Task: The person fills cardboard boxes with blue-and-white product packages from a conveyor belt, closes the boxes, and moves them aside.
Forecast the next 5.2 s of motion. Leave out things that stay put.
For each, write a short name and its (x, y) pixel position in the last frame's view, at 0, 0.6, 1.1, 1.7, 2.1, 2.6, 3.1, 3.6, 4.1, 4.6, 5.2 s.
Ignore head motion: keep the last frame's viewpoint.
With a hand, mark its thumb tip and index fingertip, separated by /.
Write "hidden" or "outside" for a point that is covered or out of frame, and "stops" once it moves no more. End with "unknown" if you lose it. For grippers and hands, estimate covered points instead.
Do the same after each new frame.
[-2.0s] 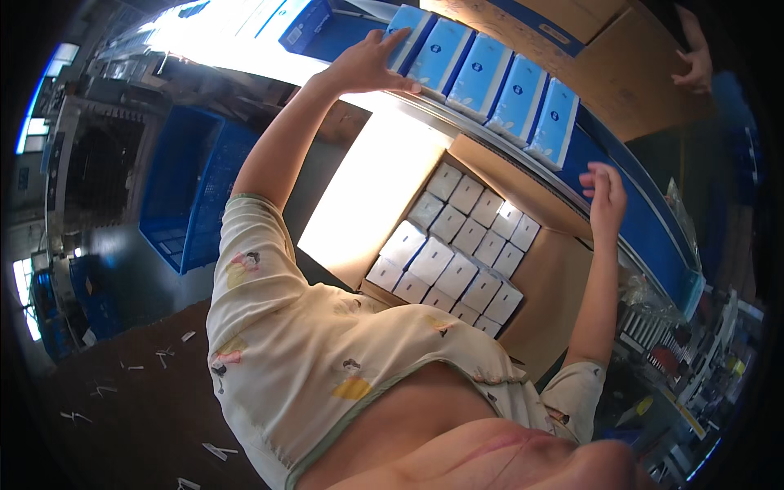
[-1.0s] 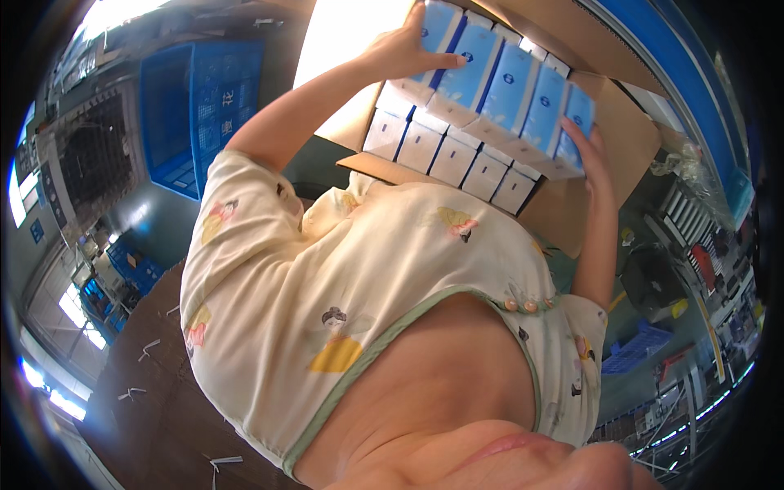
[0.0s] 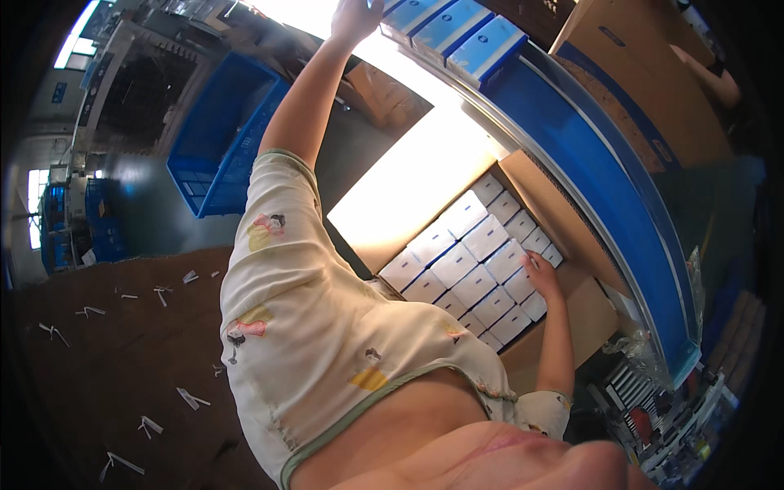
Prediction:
brown cardboard box: (478, 257) (478, 257) (478, 257) (478, 257) (478, 257) (508, 278) (498, 274) (494, 277) (500, 275) (503, 284) (474, 246)
row of five blue-and-white packages: (416, 15) (583, 174) (634, 257) (532, 250) (544, 234) (541, 232) (541, 232) (541, 232) (541, 232) hidden hidden
left hand: (384, 2)/outside (497, 50)/(493, 47) (595, 124)/(568, 39) (472, 232)/(516, 202) (517, 206)/(520, 182) (473, 236)/(488, 210) (423, 308)/(413, 296) (469, 261)/(488, 240) (531, 224)/(565, 206) (454, 269)/(488, 222) (400, 179)/(383, 162)
right hand: (523, 259)/(526, 252) (616, 179)/(629, 167) (654, 265)/(680, 259) (536, 289)/(576, 262) (555, 238)/(564, 229) (478, 395)/(475, 370) (484, 364)/(490, 351) (462, 345)/(476, 321) (460, 341)/(474, 314) (537, 379)/(544, 379) (475, 305)/(503, 294)

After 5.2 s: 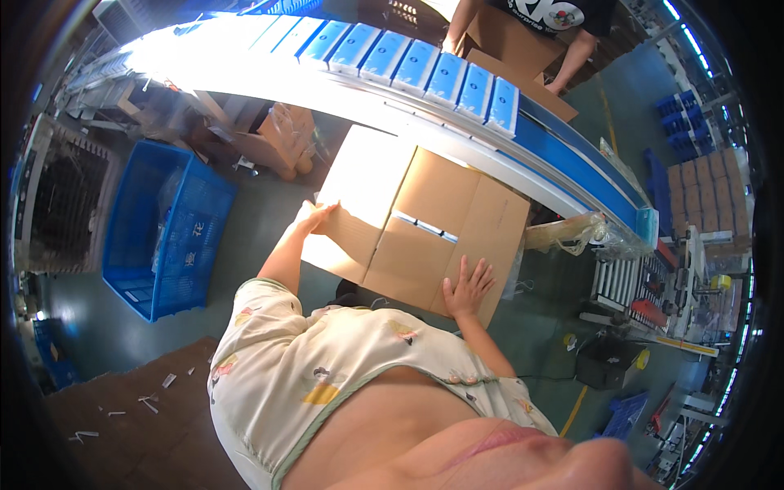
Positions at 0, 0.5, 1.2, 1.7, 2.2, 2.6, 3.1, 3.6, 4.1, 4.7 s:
brown cardboard box: (423, 229) (447, 235) (450, 262) (466, 288) (418, 265) (518, 336) (601, 345) (628, 276) (636, 264) (660, 261)
left hand: (337, 200)/(315, 194) (435, 281)/(435, 242) (424, 297)/(416, 290) (455, 223)/(439, 224) (420, 189)/(401, 194) (542, 268)/(522, 268) (627, 284)/(613, 285) (640, 239)/(629, 241) (645, 244)/(640, 231) (651, 255)/(648, 252)
right hand: (447, 281)/(466, 258) (452, 261)/(468, 244) (465, 282)/(477, 258) (490, 297)/(498, 277) (488, 305)/(474, 299) (551, 385)/(543, 374) (611, 387)/(604, 378) (654, 284)/(647, 282) (658, 271)/(662, 259) (653, 253)/(658, 245)

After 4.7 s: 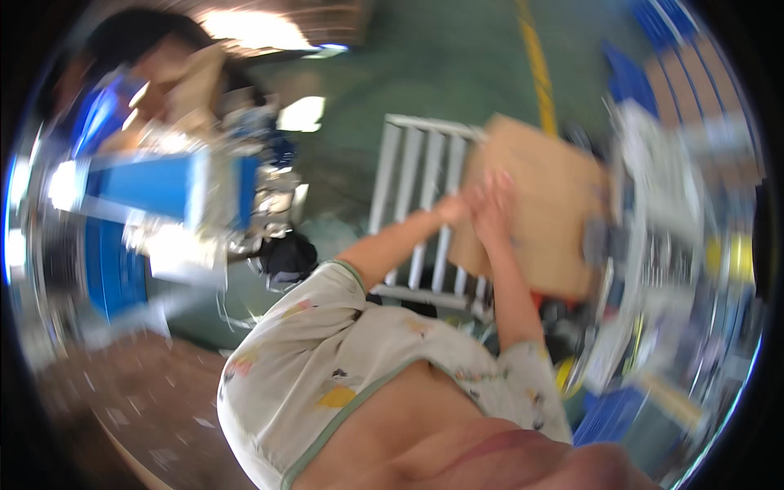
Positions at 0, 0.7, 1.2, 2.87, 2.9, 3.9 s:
brown cardboard box: hidden outside outside (68, 260) (70, 254) (64, 271)
left hand: (474, 200)/(479, 195) (186, 401)/(183, 400) (178, 479)/(176, 486) (45, 295)/(45, 290) (45, 292)/(44, 285) (69, 238)/(72, 217)
right hand: (477, 195)/(491, 175) (413, 221)/(409, 208) (178, 371)/(173, 369) (147, 216)/(158, 202) (158, 224)/(170, 212) (84, 292)/(81, 282)

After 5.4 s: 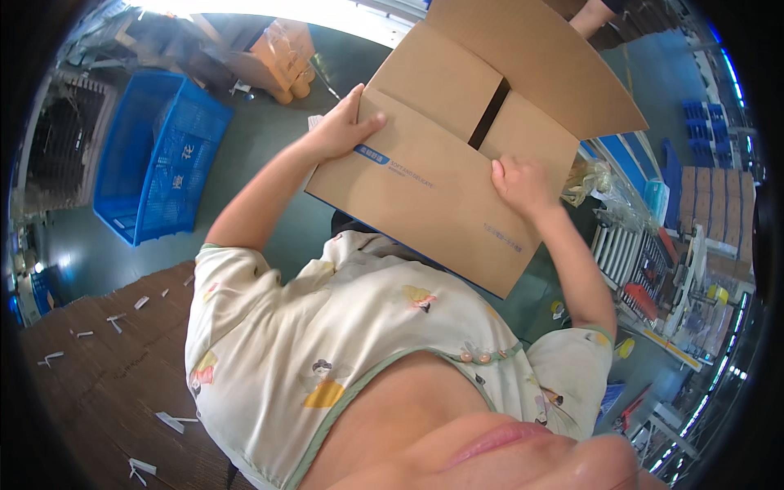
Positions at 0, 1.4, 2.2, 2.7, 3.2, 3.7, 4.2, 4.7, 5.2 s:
brown cardboard box: (459, 153) (477, 170) (401, 149) (452, 183) (432, 167) (445, 166) (437, 154) (430, 161) (429, 155)
left hand: (384, 109)/(373, 88) (359, 176)/(368, 190) (376, 323)/(417, 299) (380, 279)/(391, 272) (326, 120)/(334, 109) (369, 144)/(350, 130) (372, 130)/(360, 107) (378, 130)/(367, 109) (364, 195)/(380, 160)
right hand: (500, 166)/(511, 175) (587, 188)/(600, 183) (454, 206)/(429, 210) (563, 189)/(544, 193) (546, 194)/(553, 197) (561, 220)/(561, 228) (522, 200)/(536, 188) (439, 297)/(436, 279) (401, 281)/(399, 258)

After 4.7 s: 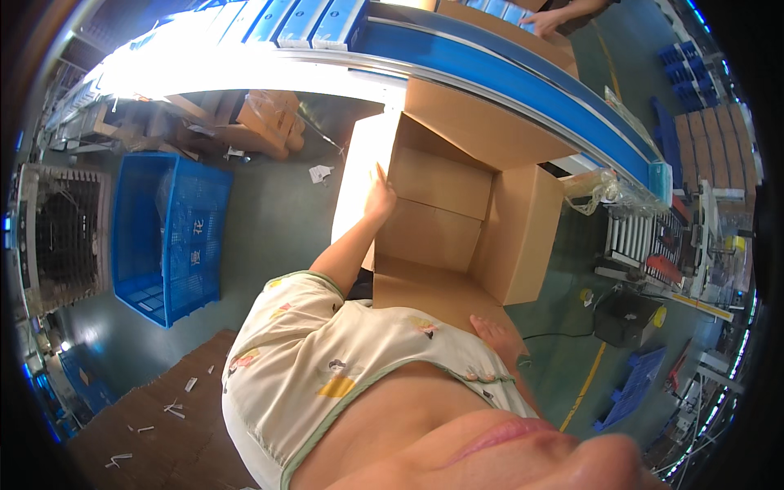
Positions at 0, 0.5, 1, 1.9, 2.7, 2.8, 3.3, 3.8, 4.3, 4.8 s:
brown cardboard box: (447, 208) (441, 195) (437, 192) (440, 187) (437, 184) (438, 182) (437, 184) (440, 184) (439, 183) (428, 188)
left hand: (389, 183)/(373, 163) (389, 251)/(398, 216) (384, 273)/(383, 269) (381, 213)/(370, 190) stops
right hand: (478, 334)/(473, 319) (438, 319)/(432, 300) (461, 291)/(465, 275) (517, 227)/(531, 210) (513, 228)/(529, 211) (514, 228)/(529, 211) (514, 228)/(529, 209) (513, 228)/(528, 208) (515, 226)/(527, 204) (514, 237)/(529, 217)

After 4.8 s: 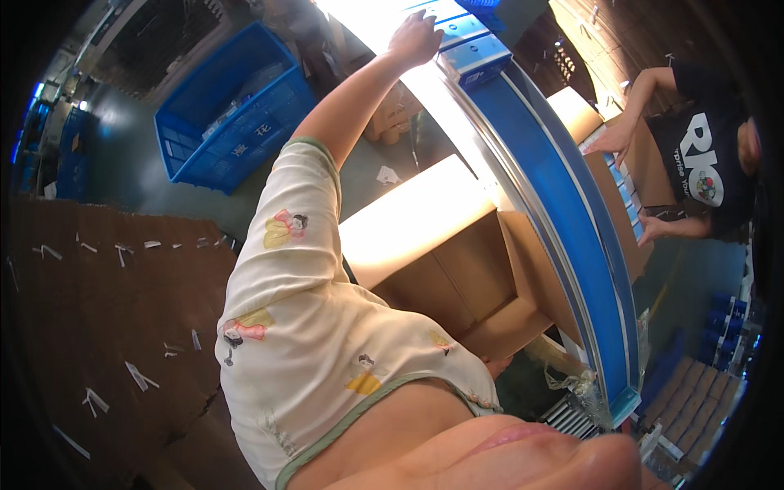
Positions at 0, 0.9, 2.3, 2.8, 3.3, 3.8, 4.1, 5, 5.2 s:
brown cardboard box: (459, 272) (448, 288) (448, 288) (444, 308) (443, 303) (461, 279) (462, 269) (473, 279) (473, 279)
row of five blue-and-white packages: (439, 18) (556, 166) (413, 316) (423, 317) stops
row of five blue-and-white packages: hidden hidden hidden hidden hidden hidden (485, 86) (564, 182) (571, 200)
left hand: (442, 27)/(435, 14) (529, 119)/(519, 91) (429, 285)/(416, 282) (398, 252)/(401, 238) (395, 257)/(399, 243) (399, 257)/(398, 243) (439, 178)/(440, 167) (522, 136)/(519, 97) (537, 157)/(530, 117)
right hand: (487, 359)/(511, 354) (587, 229)/(601, 228) (435, 300)/(434, 301) (472, 370)/(495, 364) (465, 365)/(483, 364) (463, 364)/(481, 362) (463, 365)/(482, 360) (582, 246)/(611, 243) (591, 250)/(609, 249)

